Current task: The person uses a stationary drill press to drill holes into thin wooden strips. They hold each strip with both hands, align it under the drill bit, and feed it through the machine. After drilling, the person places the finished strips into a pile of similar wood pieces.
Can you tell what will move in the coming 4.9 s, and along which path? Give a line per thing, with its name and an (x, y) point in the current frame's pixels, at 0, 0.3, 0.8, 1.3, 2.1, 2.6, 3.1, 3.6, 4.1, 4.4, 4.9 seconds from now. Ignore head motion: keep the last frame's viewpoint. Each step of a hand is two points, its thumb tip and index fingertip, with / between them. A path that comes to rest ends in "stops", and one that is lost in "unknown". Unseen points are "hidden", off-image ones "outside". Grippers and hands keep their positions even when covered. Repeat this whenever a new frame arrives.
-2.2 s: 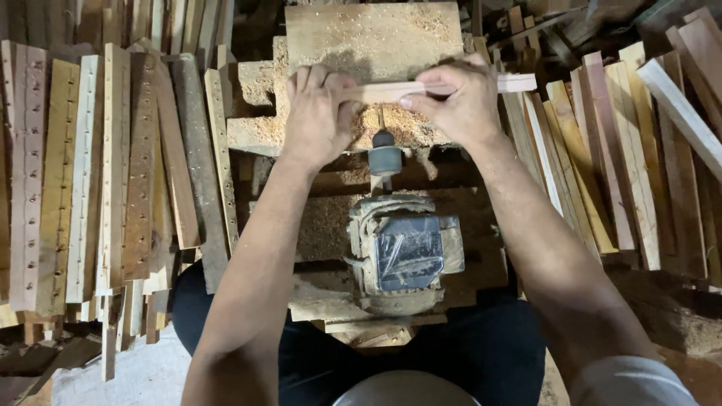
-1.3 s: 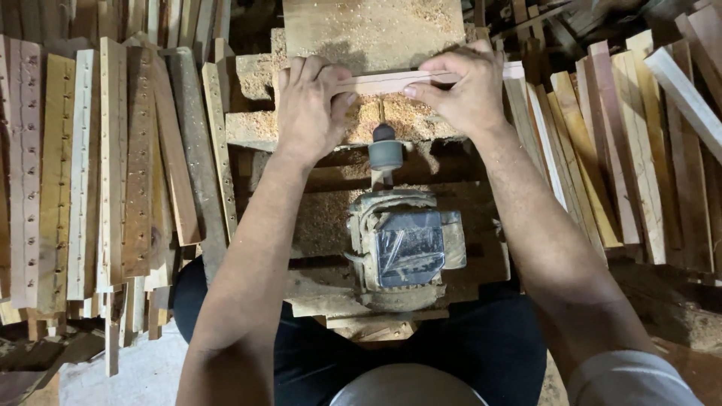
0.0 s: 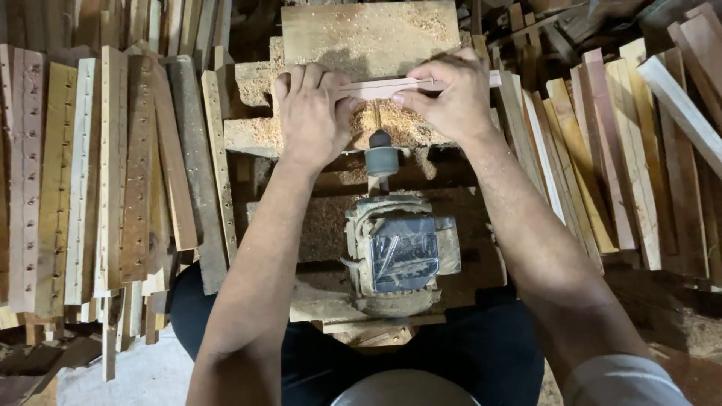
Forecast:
pink and tan wooden strip: (389, 87) (389, 89) (381, 85) (376, 90) (358, 87) (354, 92) (355, 96) (335, 92) (334, 96) (334, 98) (316, 95)
left hand: (357, 101)/(343, 84) (358, 101)/(342, 85) (350, 121)/(329, 81) (355, 102)/(344, 83) (347, 117)/(334, 79) (354, 102)/(341, 85) (346, 108)/(337, 91) (357, 97)/(348, 82) (354, 103)/(346, 88) (358, 105)/(347, 88) (356, 97)/(343, 84)

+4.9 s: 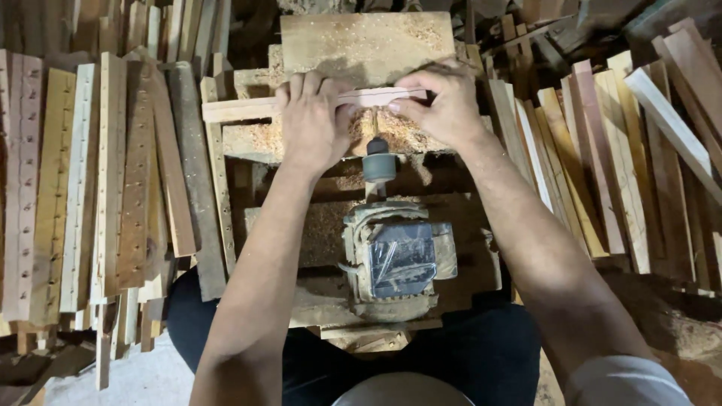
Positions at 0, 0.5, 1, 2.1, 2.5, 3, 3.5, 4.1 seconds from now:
pink and tan wooden strip: (315, 103) (314, 108) (296, 105) (295, 110) (275, 109) (276, 111) (277, 113) outside
left hand: (354, 105)/(341, 92) (349, 115)/(344, 97) (352, 106)/(338, 91) (351, 111)/(351, 97) (355, 107)/(346, 86) (355, 109)/(351, 96) (353, 111)/(352, 99) outside
right hand: (392, 105)/(396, 84) (392, 111)/(398, 88) (392, 104)/(393, 82) (392, 110)/(394, 89) (387, 108)/(383, 88) (386, 109)/(386, 88) (388, 112)/(387, 91) (381, 69)/(384, 19)

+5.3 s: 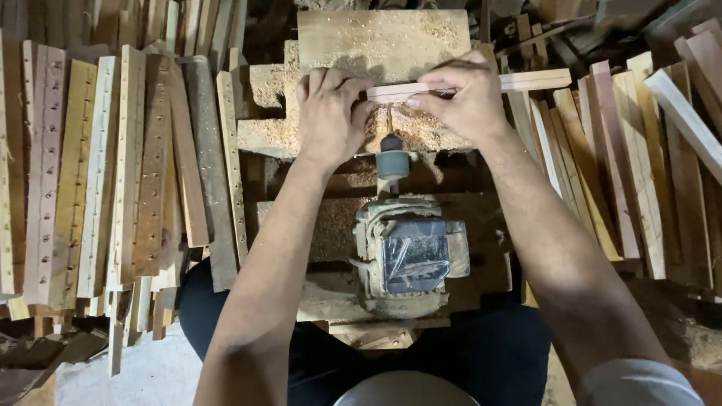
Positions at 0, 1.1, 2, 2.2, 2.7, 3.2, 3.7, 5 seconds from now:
pink and tan wooden strip: (463, 86) (473, 94) (454, 91) (454, 92) (446, 89) (435, 91) (435, 95) (416, 93)
left hand: (371, 104)/(370, 84) (372, 110)/(373, 92) (370, 104)/(366, 88) (367, 107)/(365, 93) (368, 101)/(362, 87) (360, 104)/(364, 87) (361, 111)/(361, 93) (361, 108)/(358, 94)

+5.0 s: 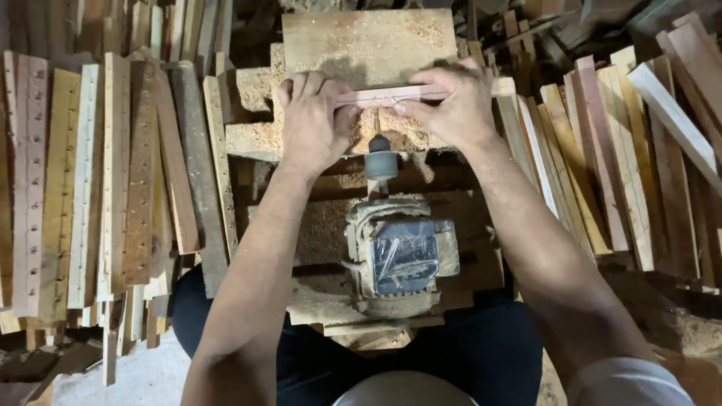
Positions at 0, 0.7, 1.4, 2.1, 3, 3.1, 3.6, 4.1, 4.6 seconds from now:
pink and tan wooden strip: (404, 94) (390, 92) (381, 89) (375, 96) (355, 96) (355, 96) (355, 99) (333, 99) (333, 102)
left hand: (350, 109)/(346, 95) (350, 105)/(342, 90) (342, 107)/(338, 83) (351, 106)/(347, 94) (351, 105)/(343, 89) (349, 107)/(344, 91) (347, 111)/(341, 96) (358, 103)/(350, 89) (356, 107)/(349, 93)

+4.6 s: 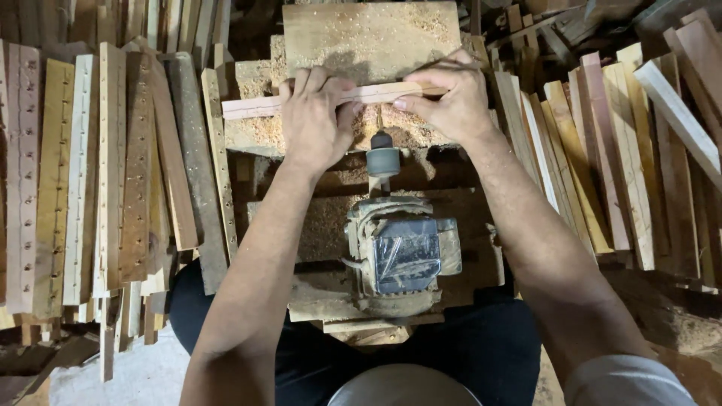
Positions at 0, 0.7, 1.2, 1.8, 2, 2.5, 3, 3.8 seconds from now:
pink and tan wooden strip: (334, 98) (318, 97) (319, 101) (299, 98) (297, 99) (296, 101) (279, 100) (279, 105)
right hand: (399, 106)/(408, 74) (397, 102)/(403, 75) (397, 105)/(406, 79) (396, 100)/(400, 73) (394, 100)/(399, 74) (395, 98)/(398, 73) (388, 100)/(387, 76) (392, 107)/(390, 81)

